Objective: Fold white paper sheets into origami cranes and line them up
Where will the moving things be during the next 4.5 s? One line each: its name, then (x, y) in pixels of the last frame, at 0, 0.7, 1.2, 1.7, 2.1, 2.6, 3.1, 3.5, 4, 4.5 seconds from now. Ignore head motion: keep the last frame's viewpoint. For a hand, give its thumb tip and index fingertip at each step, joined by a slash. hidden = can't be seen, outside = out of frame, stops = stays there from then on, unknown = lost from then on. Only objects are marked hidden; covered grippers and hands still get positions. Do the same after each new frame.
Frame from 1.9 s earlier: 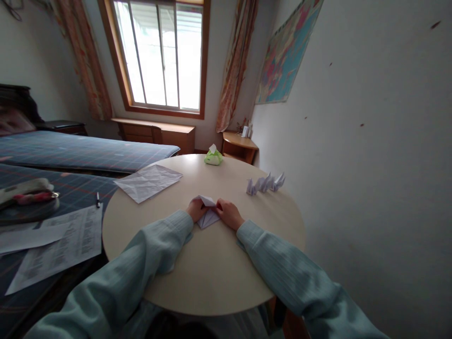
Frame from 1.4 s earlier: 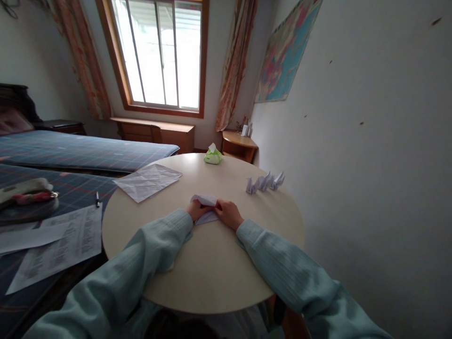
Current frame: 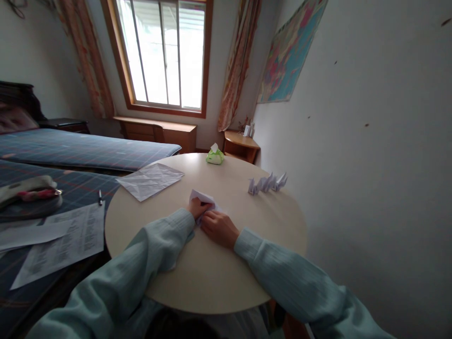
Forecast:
white origami paper: (203, 202) (205, 203) (205, 203) (206, 202) (206, 202) (208, 206) (214, 209) stops
right hand: (203, 226)/(203, 225) (200, 231)/(199, 230) (200, 231)/(199, 230) (200, 231)/(200, 230) (200, 231)/(200, 230) (201, 231)/(200, 229) (207, 228)/(206, 229) (216, 229)/(209, 227) stops

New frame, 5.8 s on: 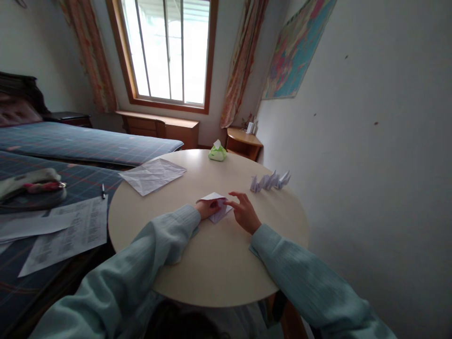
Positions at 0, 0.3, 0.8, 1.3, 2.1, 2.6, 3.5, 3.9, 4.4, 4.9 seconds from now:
left hand: (220, 208)/(223, 200) (218, 210)/(225, 204) (215, 214)/(223, 211) (216, 214)/(224, 211) (217, 216)/(221, 207) (217, 215)/(222, 206) (222, 216)/(221, 215) (222, 218)/(224, 210) (221, 216)/(224, 211) (219, 215)/(223, 213)
right hand: (237, 207)/(225, 204) (234, 203)/(227, 202) (230, 201)/(228, 200) (234, 205)/(230, 204) (225, 196)/(225, 196) (236, 200)/(233, 202) (225, 199)/(228, 196) (227, 201)/(227, 200) (227, 197)/(222, 192) (223, 199)/(221, 190)

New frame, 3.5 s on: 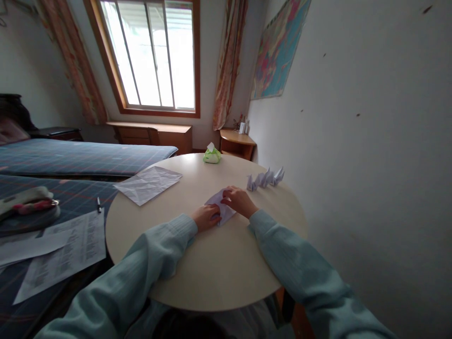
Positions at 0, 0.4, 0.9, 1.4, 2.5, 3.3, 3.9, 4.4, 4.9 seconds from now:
white origami paper: (222, 207) (218, 205) (217, 203) (217, 207) (210, 226) (209, 216) (216, 203) (217, 202) (213, 199)
left hand: (221, 219)/(220, 218) (221, 221)/(222, 213) (219, 219)/(222, 214) (217, 218)/(221, 216) (217, 208)/(214, 206) (211, 203)/(208, 203) (210, 206)/(216, 202) (216, 213)/(219, 213) (214, 215)/(220, 212)
right hand: (222, 202)/(225, 199) (225, 204)/(224, 202) (224, 200)/(218, 195) (221, 202)/(218, 193) (212, 217)/(214, 219) (214, 209)/(219, 213) (223, 201)/(224, 201) (225, 198)/(230, 184) (214, 210)/(205, 205)

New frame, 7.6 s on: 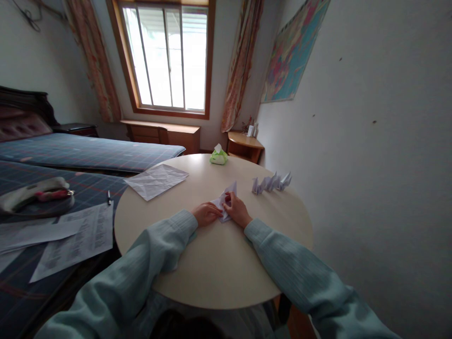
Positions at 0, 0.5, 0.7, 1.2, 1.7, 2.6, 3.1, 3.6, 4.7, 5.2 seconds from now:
white origami paper: (223, 202) (225, 203) (225, 204) (226, 205) (218, 214) (218, 214) (218, 215) (218, 215) (210, 218) (210, 216)
left hand: (216, 216)/(224, 216) (218, 216)/(225, 216) (217, 217)/(225, 216) (216, 212)/(222, 213) (215, 212)/(214, 207) (216, 212)/(216, 202) (215, 212)/(215, 200) (214, 208)/(213, 208) (211, 194)/(211, 195) (210, 193)/(209, 194)
right hand: (223, 203)/(225, 196) (227, 204)/(227, 204) (227, 205)/(227, 204) (225, 205)/(231, 201) (215, 217)/(219, 210) (214, 212)/(215, 205) (218, 208)/(217, 208) (219, 208)/(220, 209) (209, 228)/(207, 230) (209, 228)/(206, 230)

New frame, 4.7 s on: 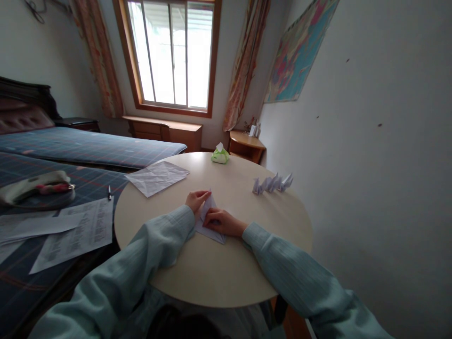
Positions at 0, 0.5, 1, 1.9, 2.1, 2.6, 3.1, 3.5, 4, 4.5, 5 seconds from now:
white origami paper: (209, 217) (209, 215) (213, 209) (214, 213) (215, 211) (217, 209) (224, 197) (222, 198) (209, 191) (215, 195) (217, 211)
left hand: (211, 193)/(211, 193) (210, 191)/(209, 193) (210, 209)/(213, 204) (209, 204)/(213, 204) (214, 210)/(216, 201) (214, 212)/(216, 200) (219, 222)/(224, 200) (212, 211)/(222, 197) (206, 187)/(209, 186) (211, 195)/(217, 194) (212, 205)/(213, 193)
right hand: (208, 227)/(205, 229) (207, 227)/(205, 229) (216, 210)/(212, 210) (221, 206)/(215, 204) (221, 206)/(219, 198) (221, 205)/(223, 192) (232, 198)/(236, 193) (228, 199)/(233, 193) (230, 195)/(231, 193) (227, 194)/(225, 193) (221, 203)/(221, 196)

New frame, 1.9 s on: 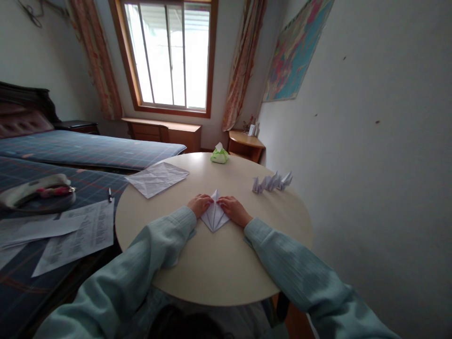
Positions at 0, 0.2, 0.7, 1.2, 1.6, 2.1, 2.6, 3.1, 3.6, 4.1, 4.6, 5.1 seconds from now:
white origami paper: (215, 213) (216, 211) (217, 209) (225, 197) (223, 198) (210, 191) (215, 194) (217, 211) (215, 210) (217, 208) (215, 208) (219, 203)
left hand: (209, 204)/(214, 204) (215, 210)/(217, 201) (215, 212)/(217, 200) (220, 221)/(224, 199) (213, 210)/(223, 196) (207, 187)/(209, 186) (212, 195)/(217, 194) (213, 204)/(214, 193) (211, 206)/(218, 204) (217, 221)/(220, 201) (213, 199)/(208, 208) (213, 201)/(215, 199)
right hand: (222, 206)/(216, 204) (221, 205)/(220, 198) (221, 204)/(223, 192) (232, 197)/(237, 192) (228, 198)/(234, 192) (230, 194)/(232, 192) (228, 193)/(225, 192) (222, 202)/(222, 196) (222, 206)/(216, 204) (220, 205)/(216, 202) (220, 201)/(217, 205) (226, 201)/(226, 203)

